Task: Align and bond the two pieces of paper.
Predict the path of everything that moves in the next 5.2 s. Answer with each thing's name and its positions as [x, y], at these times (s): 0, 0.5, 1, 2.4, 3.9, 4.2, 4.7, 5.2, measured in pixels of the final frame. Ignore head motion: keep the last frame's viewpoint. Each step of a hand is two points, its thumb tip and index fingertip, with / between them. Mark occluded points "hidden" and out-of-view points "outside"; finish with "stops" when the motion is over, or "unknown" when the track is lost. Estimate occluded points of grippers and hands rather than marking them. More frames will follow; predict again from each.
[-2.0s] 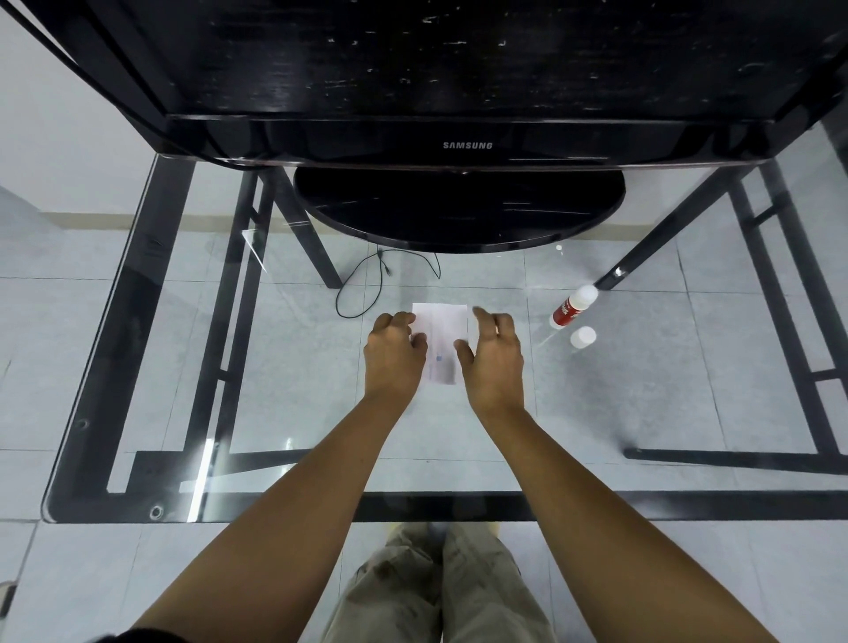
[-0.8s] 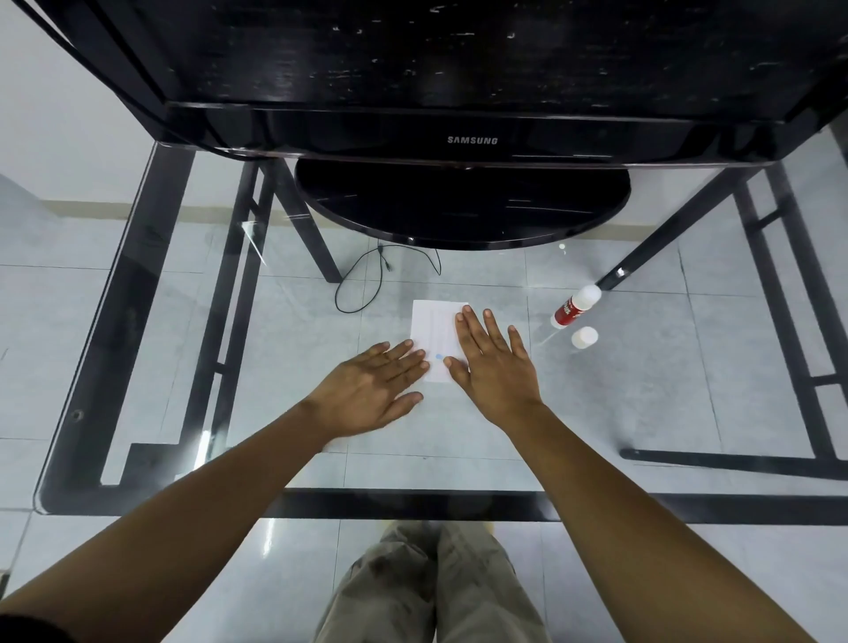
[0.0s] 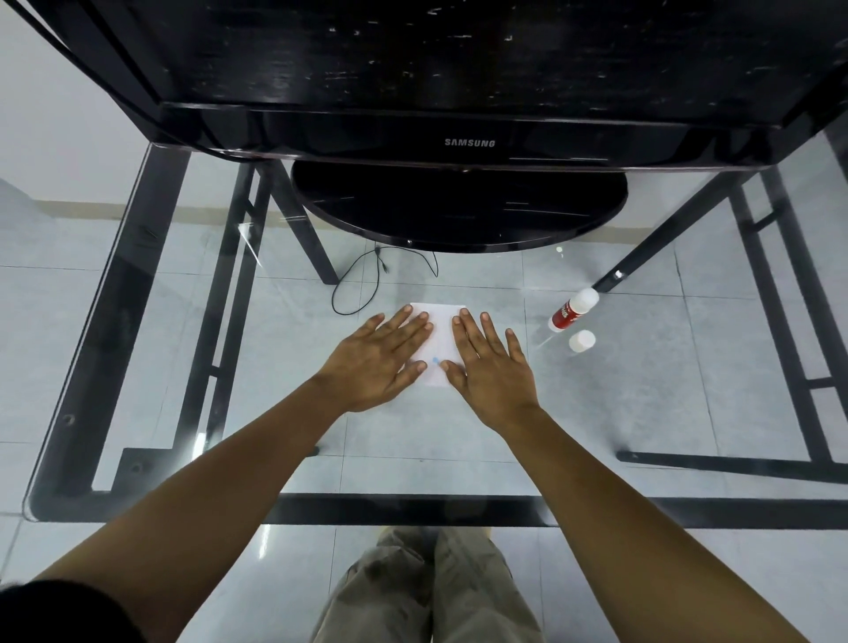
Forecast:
small white paper sheets: [436, 343] [436, 344] [436, 344] [436, 345] [437, 346] [448, 342] [462, 357] [462, 357]
left hand: [418, 362]/[422, 320] [411, 335]/[411, 295] [419, 362]/[419, 322] [419, 363]/[417, 326] [418, 361]/[417, 322] [432, 353]/[432, 313] [433, 354]/[430, 316] [480, 333]/[478, 290]
right hand: [447, 360]/[460, 315] [448, 359]/[460, 314] [449, 358]/[465, 312] [452, 366]/[457, 321] [453, 360]/[454, 317] [463, 357]/[464, 314] [464, 359]/[468, 323] [500, 387]/[514, 342]

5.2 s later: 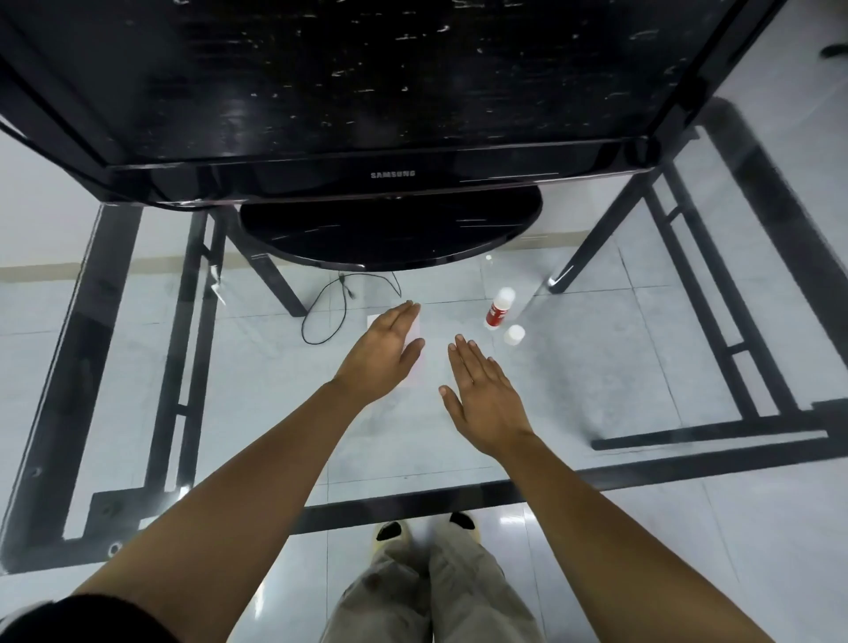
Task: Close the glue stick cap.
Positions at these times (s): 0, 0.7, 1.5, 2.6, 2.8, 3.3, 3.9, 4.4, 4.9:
red and white glue stick: [500, 309] [500, 304] [454, 283] [472, 295] [470, 281] [483, 278] [482, 293] [481, 295] [475, 292]
left hand: [420, 337]/[415, 300] [500, 321]/[498, 302] [452, 305]/[455, 284] [430, 294]/[451, 307] [437, 304]/[444, 301] [464, 314]/[454, 296] [451, 316]/[463, 327] [443, 305]/[467, 344] [433, 299]/[460, 339]
right hand: [444, 385]/[453, 343] [478, 404]/[484, 361] [483, 285]/[476, 277] [487, 277]/[476, 297] [489, 266]/[473, 284] [497, 256]/[487, 266] [482, 277]/[471, 290] stops

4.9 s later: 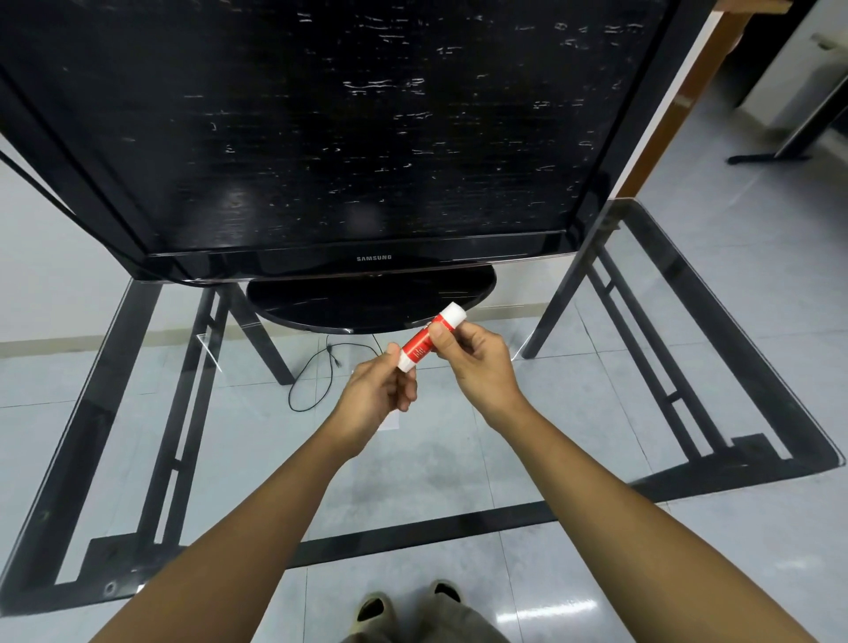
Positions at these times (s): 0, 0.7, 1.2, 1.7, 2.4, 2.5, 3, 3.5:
red and white glue stick: [429, 338] [430, 345] [408, 350] [391, 357] [405, 365] [404, 365] [405, 357] [415, 361]
white glue stick cap: hidden hidden [475, 381] [458, 360] [439, 340] [438, 341] [431, 337] [427, 346]
left hand: [400, 344]/[421, 374] [424, 371]/[425, 357] [403, 375]/[403, 360] [384, 379]/[384, 362] [397, 385]/[397, 365] [395, 382]/[396, 360] [399, 369]/[402, 355] [379, 391]/[368, 364]
right hand: [431, 327]/[425, 336] [430, 338]/[426, 340] [486, 368]/[484, 355] [462, 363]/[458, 345] [441, 350]/[440, 325] [441, 350]/[438, 325] [430, 348]/[431, 314] [412, 357]/[414, 349]

